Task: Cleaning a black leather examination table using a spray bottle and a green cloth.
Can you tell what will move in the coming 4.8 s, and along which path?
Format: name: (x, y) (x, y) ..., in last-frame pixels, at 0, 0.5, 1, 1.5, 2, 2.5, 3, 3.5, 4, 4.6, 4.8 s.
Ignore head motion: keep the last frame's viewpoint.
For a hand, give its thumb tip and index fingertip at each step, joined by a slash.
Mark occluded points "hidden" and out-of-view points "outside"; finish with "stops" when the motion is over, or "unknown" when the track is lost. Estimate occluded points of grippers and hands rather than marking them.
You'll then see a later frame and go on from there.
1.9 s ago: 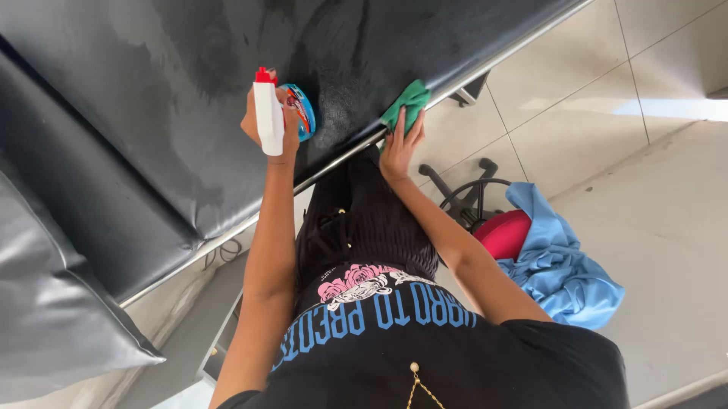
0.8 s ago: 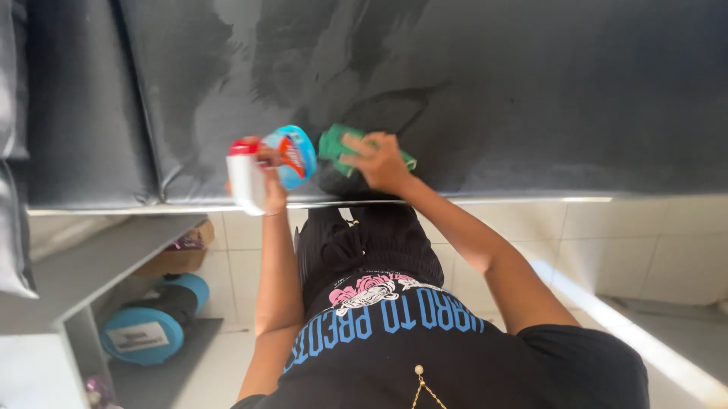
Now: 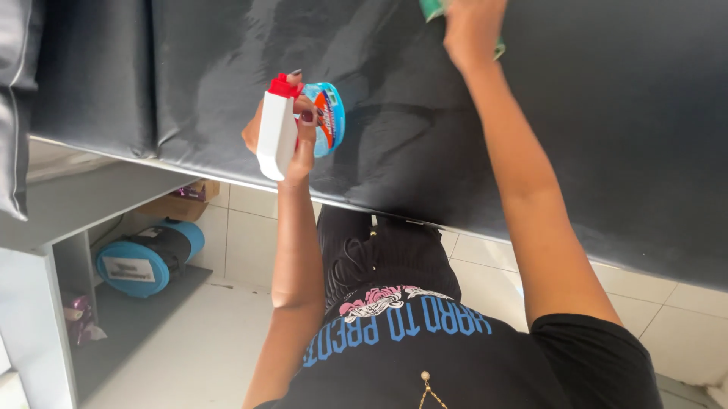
blue spray bottle with white and red trigger: (298, 123) (373, 89) (439, 42) (413, 53) (399, 40) (409, 49) (408, 47) (407, 45) (401, 47) stops
green cloth: (441, 11) (423, 109) (404, 136) outside outside outside (480, 71) (480, 86) outside outside outside
left hand: (309, 105)/(302, 83) (390, 77)/(390, 51) (464, 26)/outside (424, 41)/(428, 17) (406, 27)/(398, 2) (423, 42)/(414, 12) (426, 32)/(416, 11) (423, 34)/(414, 14) (415, 38)/(408, 7) (416, 40)/(414, 11) (416, 31)/(409, 6)
right hand: (452, 8)/(448, 7) (422, 128)/(424, 100) (399, 148)/(390, 133) outside outside (521, 14)/outside (482, 90)/(471, 81) (493, 97)/(482, 85) outside outside outside

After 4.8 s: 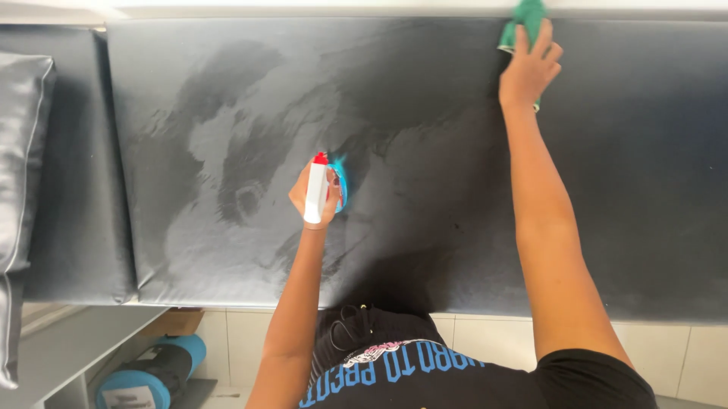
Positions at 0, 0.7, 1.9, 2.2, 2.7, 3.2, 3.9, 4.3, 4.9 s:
blue spray bottle with white and red trigger: (323, 187) (327, 184) (326, 184) (325, 186) (324, 188) (325, 189) (315, 201) (381, 279) (309, 322)
green cloth: (523, 31) (466, 66) (395, 65) (355, 47) (486, 43) (375, 135) (506, 199) (528, 231) (495, 242)
left hand: (333, 176)/(323, 159) (336, 174)/(324, 156) (335, 176)/(325, 157) (334, 176)/(324, 158) (336, 179)/(324, 159) (333, 179)/(319, 159) (323, 193)/(318, 180) (403, 270)/(403, 260) (323, 313)/(322, 295)
right hand: (518, 57)/(521, 27) (461, 78)/(456, 59) (395, 87)/(404, 71) (361, 59)/(349, 46) (496, 52)/(496, 37) (385, 148)/(379, 127) (504, 220)/(527, 200) (516, 243)/(523, 226) (476, 253)/(481, 235)

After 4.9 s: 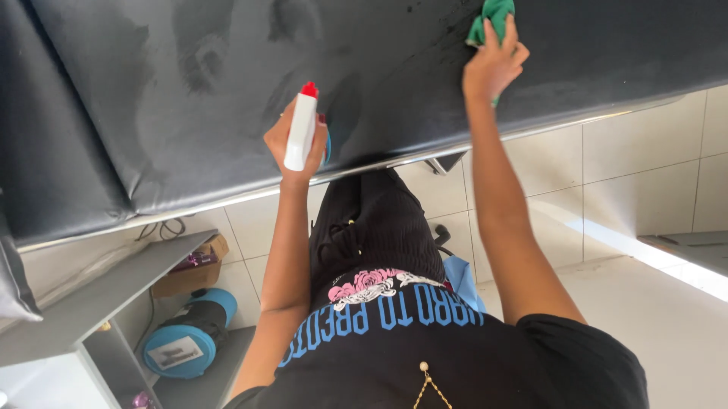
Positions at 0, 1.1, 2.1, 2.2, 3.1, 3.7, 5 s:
blue spray bottle with white and red trigger: (305, 131) (343, 120) (345, 71) (340, 72) (311, 121) (295, 137) (271, 152)
green cloth: (491, 25) (411, 40) outside outside outside outside (450, 17)
left hand: (318, 119)/(310, 91) (360, 119)/(358, 101) (352, 62)/(344, 37) (349, 61)/(340, 38) (320, 113)/(304, 93) (305, 129)/(293, 110) (278, 141)/(276, 126)
right hand: (472, 50)/(474, 24) (414, 73)/(405, 57) outside outside outside outside (440, 38)/(448, 16)

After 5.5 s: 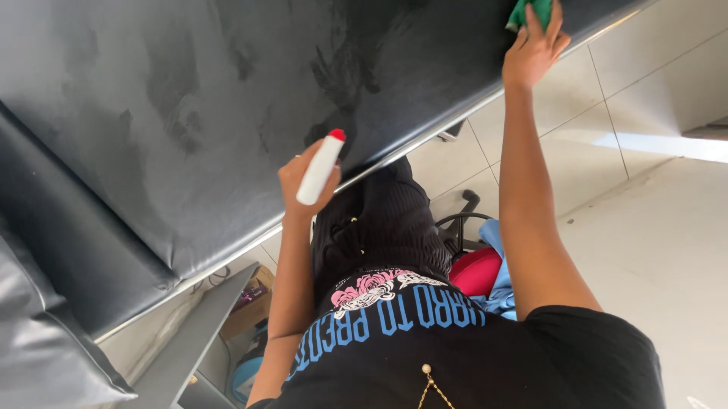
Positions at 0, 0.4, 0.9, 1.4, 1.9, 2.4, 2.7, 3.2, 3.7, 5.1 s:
blue spray bottle with white and red trigger: (321, 170) (331, 166) (286, 180) (265, 178) (292, 174) (303, 167) (311, 171) (337, 159) (380, 127) (360, 141)
green cloth: (529, 14) (495, 27) (504, 39) (374, 93) (344, 102) (332, 128) (535, 37) (485, 76) (406, 68) outside
left hand: (335, 164)/(330, 138) (346, 160)/(342, 137) (291, 162)/(287, 154) (267, 162)/(260, 149) (299, 160)/(293, 142) (316, 156)/(308, 139) (319, 160)/(314, 142) (347, 146)/(343, 127) (391, 115)/(388, 94) (365, 130)/(349, 123)
right hand: (523, 34)/(519, 9) (486, 48)/(493, 29) (485, 65)/(481, 46) (386, 120)/(368, 115) (366, 114)/(352, 111) (355, 139)/(339, 133) (522, 55)/(521, 34) (485, 98)/(479, 82) (422, 81)/(413, 84) outside

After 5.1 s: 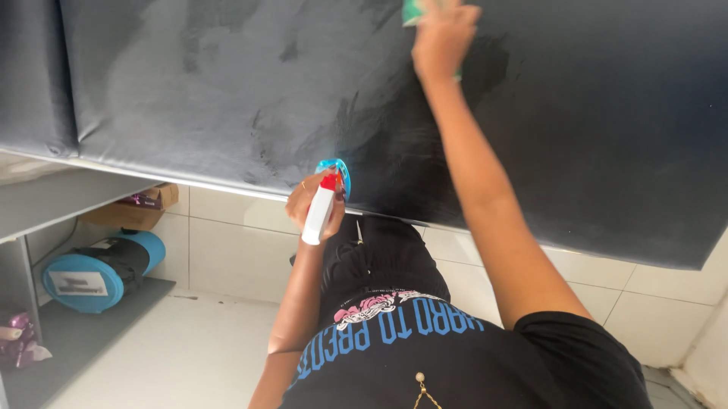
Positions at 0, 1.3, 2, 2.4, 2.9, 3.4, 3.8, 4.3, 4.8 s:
blue spray bottle with white and red trigger: (325, 199) (406, 214) (376, 226) (382, 227) (371, 220) (404, 216) (491, 218) (507, 236) (470, 248)
green cloth: (419, 14) (527, 172) (458, 178) (459, 181) (460, 180) (476, 164) (600, 168) (645, 152) (529, 189)
left hand: (337, 193)/(329, 181) (412, 206)/(420, 190) (391, 221)/(402, 207) (395, 222)/(410, 212) (383, 213)/(396, 199) (417, 207)/(432, 193) (507, 217)/(512, 195) (522, 229)/(528, 208) (479, 241)/(484, 227)
right hand: (419, 31)/(424, 10) (531, 172)/(532, 176) (445, 193)/(450, 179) (444, 196)/(449, 183) (442, 194)/(449, 181) (474, 183)/(470, 177) (583, 184)/(592, 168) (627, 159)/(646, 147) (530, 204)/(541, 186)

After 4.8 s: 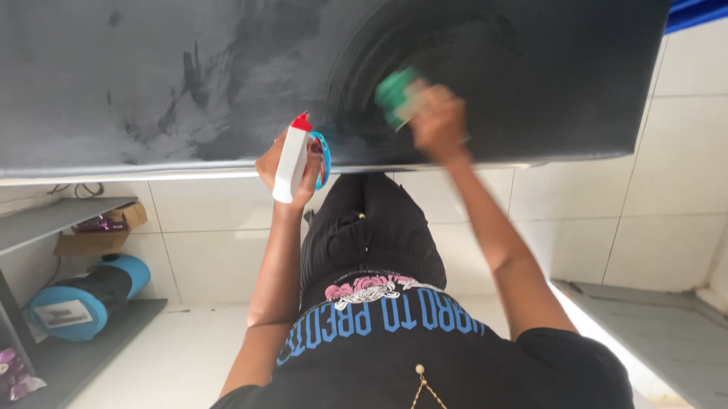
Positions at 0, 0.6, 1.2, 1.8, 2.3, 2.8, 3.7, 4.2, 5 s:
blue spray bottle with white and red trigger: (300, 158) (305, 151) (311, 118) (327, 126) (315, 94) (359, 78) (287, 151) (325, 119) (409, 17)
green cloth: (400, 97) (507, 104) outside outside outside (414, 101) (296, 75) outside (455, 59)
left hand: (310, 148)/(306, 130) (317, 143)/(315, 118) (323, 103)/(314, 80) (328, 111)/(328, 102) (321, 77)/(313, 60) (371, 64)/(362, 37) (289, 125)/(283, 120) (333, 108)/(334, 98) (432, 8)/outside
right hand: (408, 113)/(412, 90) (506, 120)/(524, 105) (449, 15)/outside outside outside (432, 113)/(417, 113) (316, 94)/(308, 78) (493, 30)/(496, 9) (451, 84)/(445, 67)

